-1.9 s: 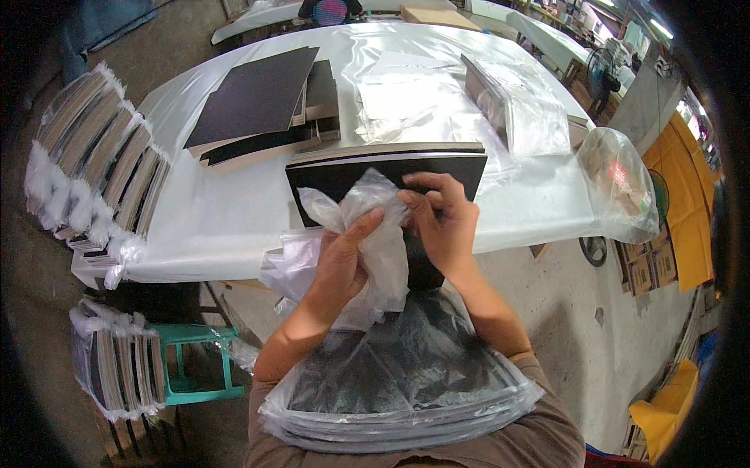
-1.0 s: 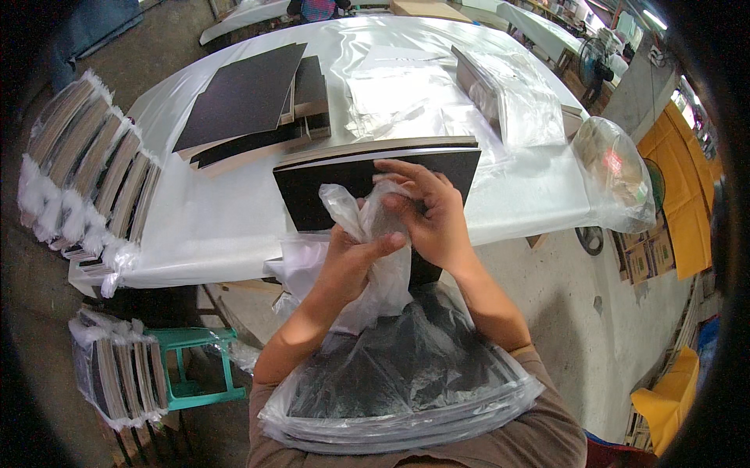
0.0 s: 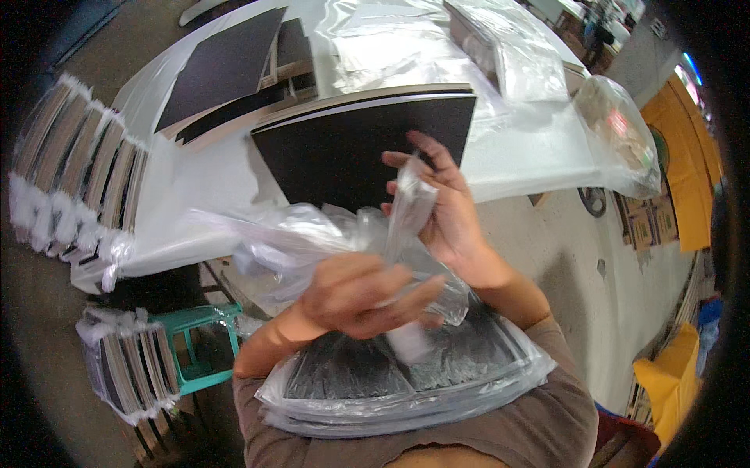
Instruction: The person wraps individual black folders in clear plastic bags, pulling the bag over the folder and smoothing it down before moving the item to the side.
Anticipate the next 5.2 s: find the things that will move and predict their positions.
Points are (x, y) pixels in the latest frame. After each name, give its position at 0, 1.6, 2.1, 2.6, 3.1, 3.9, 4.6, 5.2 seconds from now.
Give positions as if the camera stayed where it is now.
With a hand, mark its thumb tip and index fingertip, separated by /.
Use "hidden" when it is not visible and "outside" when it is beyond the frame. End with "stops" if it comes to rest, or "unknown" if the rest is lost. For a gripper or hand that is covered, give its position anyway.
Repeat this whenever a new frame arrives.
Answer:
bunch of clear plastic bags: (299, 246) (298, 241) (312, 251) (296, 277) (323, 233) (327, 251) (225, 274) (291, 269)
clear plastic bag: (410, 240) (364, 232) (377, 219) (461, 256) (445, 238) (450, 221) (311, 284) (363, 184)
left hand: (410, 301)/(416, 263) (399, 195)/(389, 182) (379, 199)/(369, 190) (296, 254)/(294, 245) (420, 177)/(416, 167) (404, 280)/(411, 256) (247, 237)/(267, 222) (270, 222)/(257, 182)
right hand: (418, 165)/(412, 135) (410, 182)/(412, 184) (410, 169)/(418, 180) (561, 130)/(558, 134) (446, 159)/(445, 159) (503, 118)/(494, 127) (434, 334)/(401, 327) (476, 184)/(475, 118)

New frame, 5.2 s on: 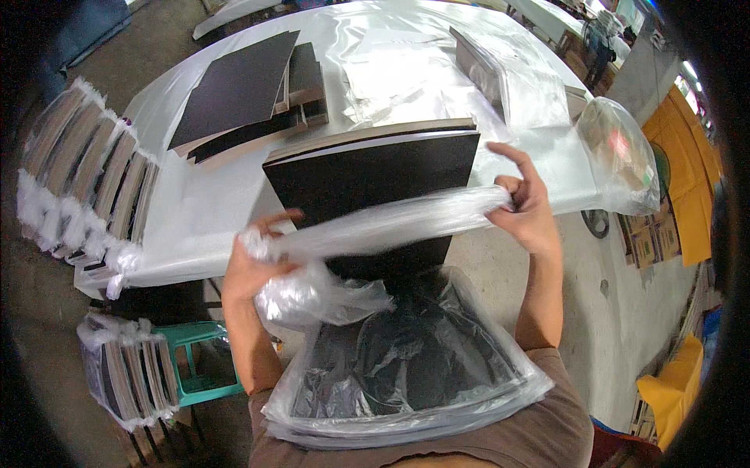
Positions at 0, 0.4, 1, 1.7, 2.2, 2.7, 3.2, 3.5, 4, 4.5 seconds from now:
bunch of clear plastic bags: (302, 290) (306, 284) (296, 288) (271, 304) (250, 265) (267, 251) (249, 246) (261, 267) (277, 241) (165, 313)
clear plastic bag: (387, 225) (347, 231) (396, 315) (406, 364) stops
black and white folder board: (377, 199) (374, 231) (400, 315) (406, 360) stops
clear plastic bag: hidden hidden hidden hidden hidden (352, 242) (375, 236) (401, 236) (364, 230) (389, 260)
left hand: (284, 244)/(273, 204) (265, 237)/(252, 217) (326, 293)/(326, 280) (230, 276)/(227, 259) (254, 191)/(284, 179) (248, 192)/(275, 199) (210, 196)/(212, 179) (391, 198)/(380, 187) (239, 191)/(246, 184) (112, 282)/(114, 273)
right hand: (483, 216)/(484, 152) (490, 215)/(501, 188) (480, 264)/(470, 246) (471, 261)/(465, 251) (319, 274)/(324, 201) (412, 190)/(410, 166) (453, 171)/(447, 160) (426, 204)/(431, 197) (454, 163)/(450, 137) (469, 185)/(470, 162)

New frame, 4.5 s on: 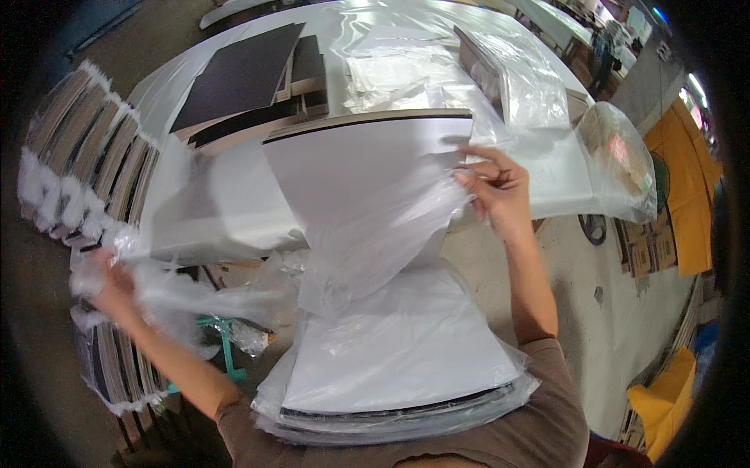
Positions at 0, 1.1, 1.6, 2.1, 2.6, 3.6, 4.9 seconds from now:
bunch of clear plastic bags: (158, 292) (309, 236) (309, 234) (310, 232) (310, 231) (264, 288) (281, 262)
clear plastic bag: (381, 246) (362, 206) (377, 213) (386, 209) (385, 204) (344, 233) (312, 147)
left hand: (108, 258)/(111, 250) (403, 211)/(385, 182) (398, 212)/(387, 200) (399, 210)/(390, 203) (397, 206)/(390, 203) (282, 245)/(263, 199) (267, 192)/(253, 152)
right hand: (463, 175)/(464, 154) (412, 193)/(425, 135) (406, 191)/(407, 172) (411, 182)/(418, 187) (402, 190)/(401, 189) (436, 263)/(413, 241) (474, 149)/(483, 122)

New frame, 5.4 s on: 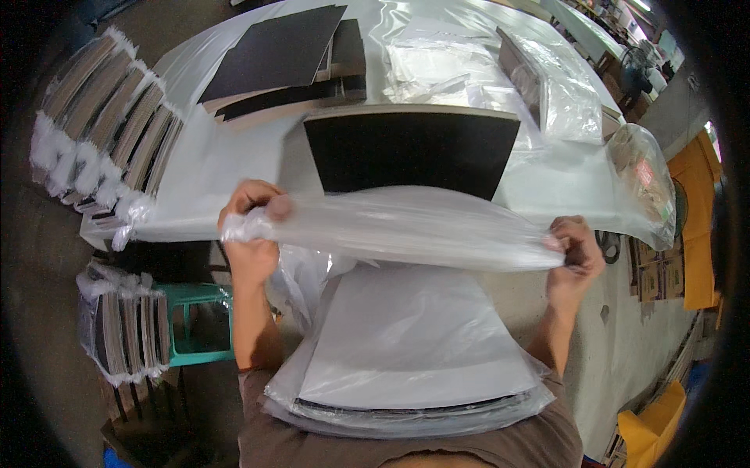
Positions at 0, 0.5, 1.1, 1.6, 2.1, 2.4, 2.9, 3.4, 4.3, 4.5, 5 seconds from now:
bunch of clear plastic bags: (299, 275) (309, 295) (284, 284) (276, 247) (357, 244) (365, 238) (371, 235) (372, 239) (360, 238) (374, 242) (388, 238)
clear plastic bag: (398, 232) (407, 251) (407, 351) stops
black and white folder board: (404, 222) (406, 251) (408, 349) stops
left hand: (287, 214)/(285, 201) (329, 251)/(333, 240) (252, 252)/(252, 241) (258, 158)/(279, 105) (286, 156)/(315, 165) (366, 166)/(378, 160) (331, 152)/(352, 171) (352, 160)/(368, 174) (409, 175)/(415, 172) (374, 158)/(391, 175) (440, 197)/(434, 176)
right hand: (546, 238)/(554, 231) (494, 258)/(486, 243) (484, 271)/(484, 245) (332, 234)/(343, 160) (378, 194)/(397, 200) (379, 200)/(393, 199) (394, 179)/(397, 160) (435, 151)/(433, 161) (474, 162)/(449, 128) (458, 228)/(447, 145) (446, 177)/(444, 166)

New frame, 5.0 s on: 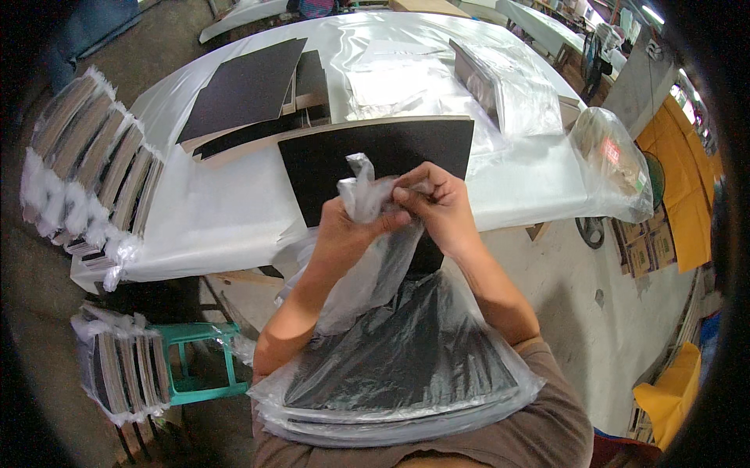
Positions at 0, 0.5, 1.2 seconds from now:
left hand: (398, 206)/(392, 189) (385, 205)/(369, 190) (378, 207)/(373, 194)
right hand: (402, 188)/(400, 179) (399, 178)/(407, 136) (387, 194)/(396, 154)

